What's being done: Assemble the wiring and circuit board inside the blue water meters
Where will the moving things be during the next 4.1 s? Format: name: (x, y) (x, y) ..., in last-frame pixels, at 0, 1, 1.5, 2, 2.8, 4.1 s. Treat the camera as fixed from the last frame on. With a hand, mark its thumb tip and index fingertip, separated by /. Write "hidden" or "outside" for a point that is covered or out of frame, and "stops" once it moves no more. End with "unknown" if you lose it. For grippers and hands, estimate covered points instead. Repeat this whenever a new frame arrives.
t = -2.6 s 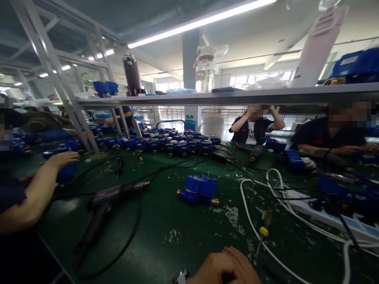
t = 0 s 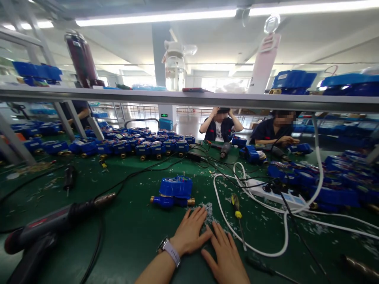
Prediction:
blue water meter: (174, 193) (174, 193) (177, 194) (177, 197) (194, 226) (201, 232)
LCD circuit board in blue holder: hidden hidden hidden (181, 185) (207, 229) (216, 232)
left hand: (212, 236)/(209, 215) (165, 202)/(162, 190) (166, 186)/(156, 178) (172, 203)/(162, 189) (183, 247)/(186, 225) (196, 257)/(191, 220)
right hand: (206, 253)/(208, 230) (212, 249)/(219, 228) (205, 257)/(202, 235) (209, 248)/(212, 227) (212, 245)/(219, 223) (216, 239)/(222, 223)

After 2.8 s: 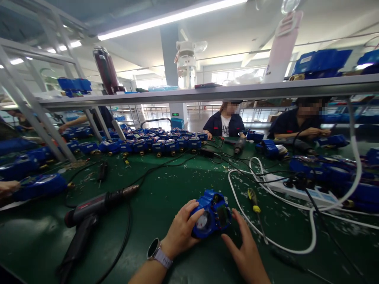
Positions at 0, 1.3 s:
blue water meter: (210, 215) (217, 220)
LCD circuit board in blue holder: (223, 216) (233, 220)
left hand: (201, 231)/(203, 211) (214, 240)/(208, 207)

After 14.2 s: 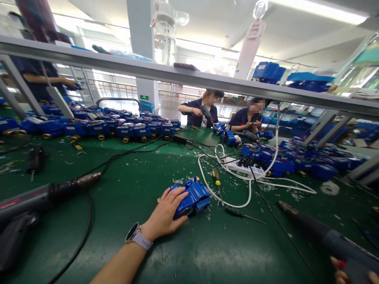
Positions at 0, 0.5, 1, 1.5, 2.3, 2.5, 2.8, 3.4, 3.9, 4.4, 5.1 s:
blue water meter: (191, 198) (191, 197) (190, 196) (190, 195) (188, 193) (189, 193) (189, 192) (185, 188) (186, 187) (181, 192) (181, 192)
LCD circuit board in blue holder: hidden hidden hidden hidden (201, 213) (200, 215) (200, 216) (195, 211) (201, 207) (189, 219) (195, 220)
left hand: (183, 216)/(188, 193) (184, 212)/(188, 193) (184, 211)/(188, 193) (184, 212)/(188, 193) (183, 206)/(185, 190) (184, 206)/(185, 190) (184, 207)/(184, 190) (176, 195)/(175, 181) (176, 195)/(175, 181) (180, 213)/(178, 211) (187, 221)/(186, 222)

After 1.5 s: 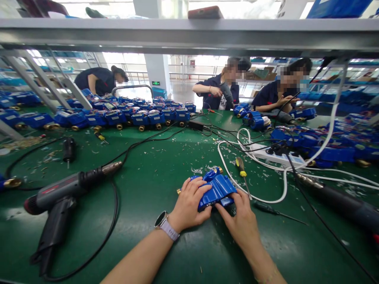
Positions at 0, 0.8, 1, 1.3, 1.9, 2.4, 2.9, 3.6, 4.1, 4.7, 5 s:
blue water meter: (214, 190) (212, 187) (213, 187) (213, 187) (208, 181) (209, 180) (205, 187) stops
LCD circuit board in blue holder: hidden (228, 211) (228, 213) (228, 215) (222, 209) (228, 204) (215, 216) (221, 218) stops
left hand: (208, 207)/(211, 187) (207, 201)/(208, 183) (207, 201)/(208, 183) (207, 202)/(207, 184) (198, 188)/(196, 172) (197, 188)/(196, 173) (203, 210)/(201, 206) (212, 219)/(211, 219) (215, 225)/(211, 214) (212, 216)/(210, 216) (212, 214)/(209, 218)
right hand: (224, 201)/(228, 194) (234, 221)/(233, 215) (232, 228)/(234, 220) (234, 231)/(232, 223) (233, 207)/(227, 210) (241, 203)/(231, 202) (225, 218)/(219, 218) (232, 213)/(225, 207) (233, 207)/(226, 204) (232, 207)/(223, 204) (230, 208)/(220, 206)

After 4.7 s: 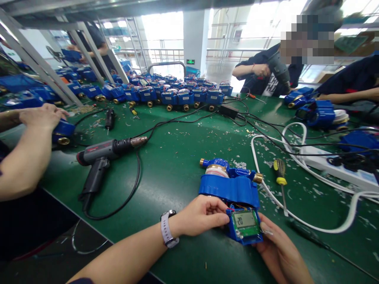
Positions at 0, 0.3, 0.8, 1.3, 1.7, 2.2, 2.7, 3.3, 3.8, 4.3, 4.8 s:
blue water meter: (229, 185) (229, 185) (229, 185) (229, 185) (229, 185) (229, 185) (229, 185) (240, 182) (245, 182) stops
LCD circuit board in blue holder: (245, 225) (243, 225) (244, 225) (245, 226) (241, 226) (242, 230) (247, 226) (263, 210) (272, 217) (272, 219) (262, 218)
left hand: (232, 222)/(228, 218) (233, 220)/(227, 220) (236, 225)/(230, 222) (237, 232)/(229, 224) (237, 233)/(229, 225) (237, 243)/(230, 234) (239, 242)/(240, 227) (243, 248)/(258, 233) (244, 257)/(248, 240) (275, 234)/(263, 221) (256, 228)/(252, 223)
right hand: (262, 220)/(248, 211) (258, 220)/(242, 211) (256, 218)/(242, 211) (258, 217)/(243, 211) (268, 236)/(238, 211) (243, 248)/(241, 210) (255, 232)/(248, 210) (275, 212)/(256, 203) (286, 216)/(267, 204) (281, 221)/(265, 208) (271, 224)/(264, 203)

